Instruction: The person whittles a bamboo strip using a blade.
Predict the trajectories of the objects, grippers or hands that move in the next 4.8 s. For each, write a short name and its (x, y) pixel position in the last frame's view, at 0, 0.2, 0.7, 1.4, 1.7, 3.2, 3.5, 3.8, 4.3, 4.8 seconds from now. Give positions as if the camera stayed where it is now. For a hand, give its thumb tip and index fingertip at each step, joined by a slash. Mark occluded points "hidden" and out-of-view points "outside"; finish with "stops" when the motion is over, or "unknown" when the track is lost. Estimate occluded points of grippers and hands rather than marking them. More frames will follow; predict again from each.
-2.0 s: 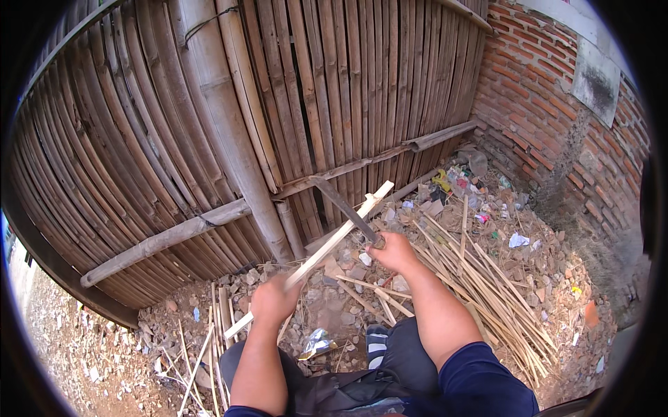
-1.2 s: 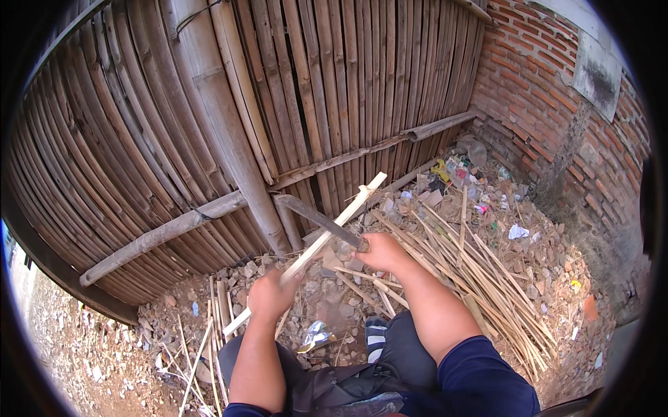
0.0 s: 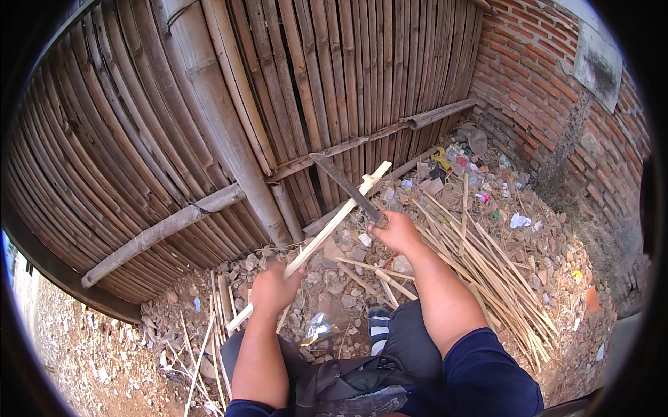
dark metal machete: (351, 189) (321, 217) (347, 194) (332, 214) (339, 208) (355, 195) (331, 211) (358, 191) (321, 223) (331, 213)
right hand: (370, 230)/(377, 223) (354, 246)/(360, 237) (368, 233)/(375, 223) (363, 246)/(369, 233) (369, 241)/(375, 226) (375, 232)/(382, 222) (363, 241)/(370, 229) (376, 234)/(382, 223) (358, 250)/(362, 238) (364, 243)/(371, 230)

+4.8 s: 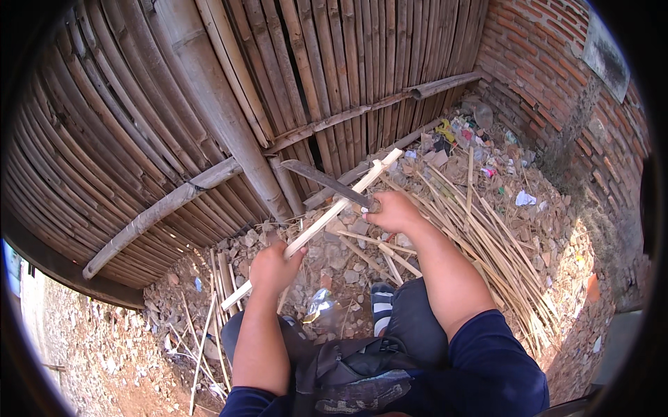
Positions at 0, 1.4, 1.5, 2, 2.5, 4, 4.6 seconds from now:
dark metal machete: (332, 185) (331, 190) (332, 190) (328, 200) (331, 201) (347, 177) (333, 187)
right hand: (367, 216)/(373, 202) (365, 221)/(375, 207) (365, 221)/(374, 205) (363, 227)/(368, 213) (362, 229)/(366, 213) (378, 214)/(386, 204) (368, 222)/(375, 210)

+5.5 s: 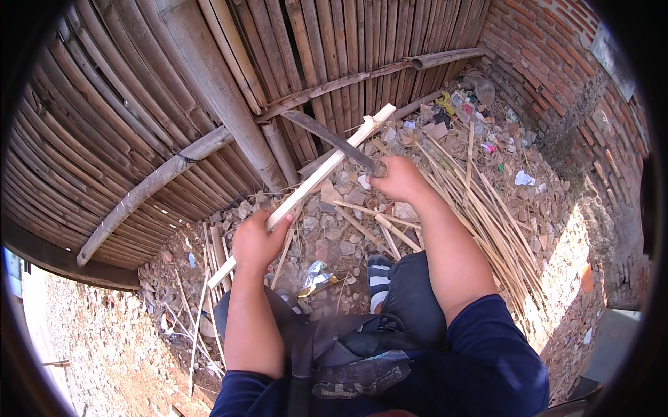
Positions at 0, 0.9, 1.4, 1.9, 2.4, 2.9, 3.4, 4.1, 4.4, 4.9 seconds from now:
dark metal machete: (336, 141) (322, 159) (336, 147) (312, 175) (312, 176) (316, 172) (314, 179) (339, 146) (318, 163) (311, 170)
right hand: (367, 184)/(375, 174) (361, 194)/(366, 181) (369, 186)/(375, 175) (355, 203)/(360, 188) (356, 202)/(361, 187) (356, 200)/(365, 186) (359, 203)/(365, 188) (370, 187)/(376, 172) (359, 198)/(364, 184) (358, 200)/(362, 186)

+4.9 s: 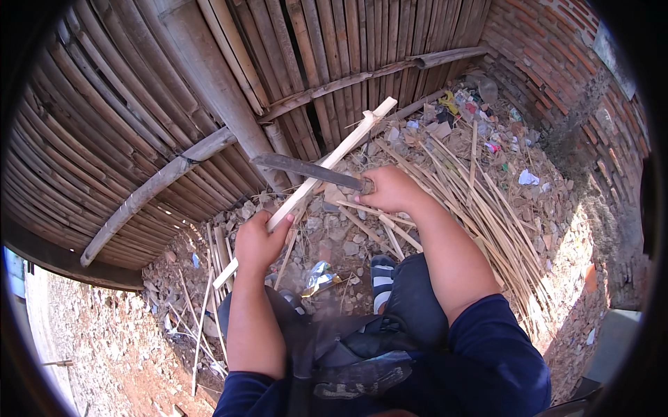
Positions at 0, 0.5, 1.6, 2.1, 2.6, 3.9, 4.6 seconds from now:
pale bamboo strip: (303, 191) (297, 187) (294, 182) (294, 182) (291, 182) (289, 187) (294, 187)
dark metal machete: (313, 171) (310, 170) (325, 146) (347, 126) (354, 122) (344, 132) (342, 139)
left hand: (290, 217)/(273, 225) (287, 215)/(270, 225) (283, 211)/(262, 218) (283, 210)/(262, 219) (279, 208)/(258, 215) (283, 211)/(264, 219) (286, 211)/(269, 219)
right hand: (360, 200)/(365, 186) (358, 195)/(366, 184) (365, 184)/(372, 172) (373, 174)/(382, 165) (372, 173)/(383, 162) (368, 178)/(379, 167) (367, 183)/(375, 170)

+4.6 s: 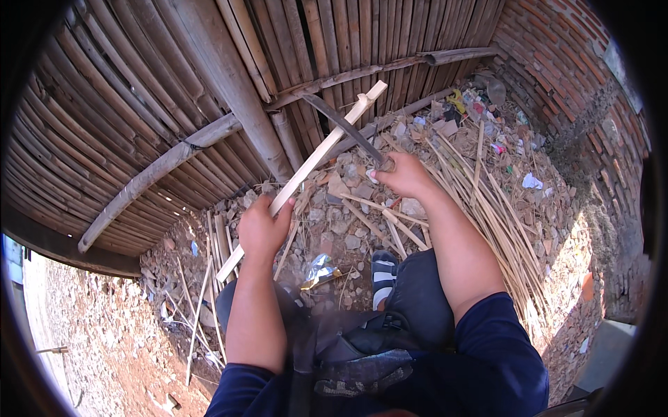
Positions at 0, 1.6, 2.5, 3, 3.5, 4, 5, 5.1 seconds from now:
pale bamboo strip: (300, 177) (304, 171) (304, 178) (310, 178) (312, 184) (313, 183) (322, 200) (324, 199)
dark metal machete: (351, 130) (342, 127) (331, 142) (337, 133) (325, 157) (326, 154) (325, 165) (325, 165)
left hand: (291, 201)/(273, 209) (293, 199)/(275, 211) (296, 203)/(276, 211) (300, 203)/(281, 210) (301, 206)/(283, 210) (305, 206)/(287, 208) (320, 220)/(298, 222) (322, 221)/(300, 223)
right hand: (373, 176)/(382, 164) (374, 173)/(382, 162) (368, 181)/(377, 166) (370, 177)/(380, 162) (365, 190)/(373, 178) (365, 188)/(374, 175) (366, 194)/(372, 178) (366, 195)/(371, 179)

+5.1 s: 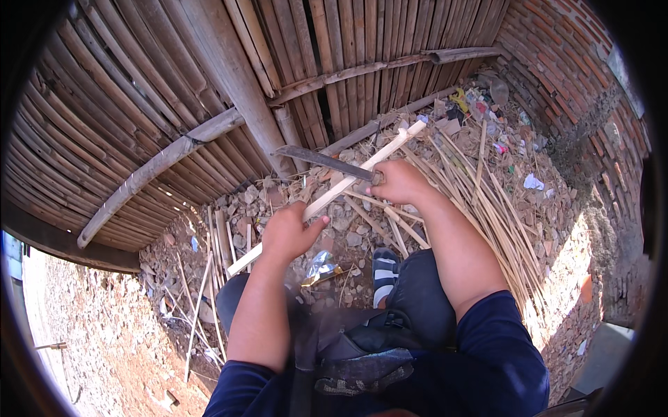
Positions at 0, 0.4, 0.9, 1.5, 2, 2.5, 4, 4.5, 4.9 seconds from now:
pale bamboo strip: (327, 196) (322, 184) (321, 178) (317, 175) (316, 176) (319, 177) (321, 186) (322, 186) hidden
dark metal machete: (329, 162) (336, 150) (326, 151) (317, 160) (338, 138) (341, 135) (336, 144) stops
left hand: (325, 218)/(303, 220) (312, 206)/(294, 210) (308, 204)/(291, 207) (304, 202)/(287, 205) (304, 201)/(287, 205) (307, 202)/(290, 205) (316, 208)/(296, 209) (318, 209)/(297, 209) unknown
right hand: (369, 192)/(374, 176) (375, 186)/(386, 174) (369, 185)/(380, 172) (366, 189)/(374, 176) (373, 179)/(382, 169) (374, 179)/(382, 167) (372, 182)/(382, 170) stops

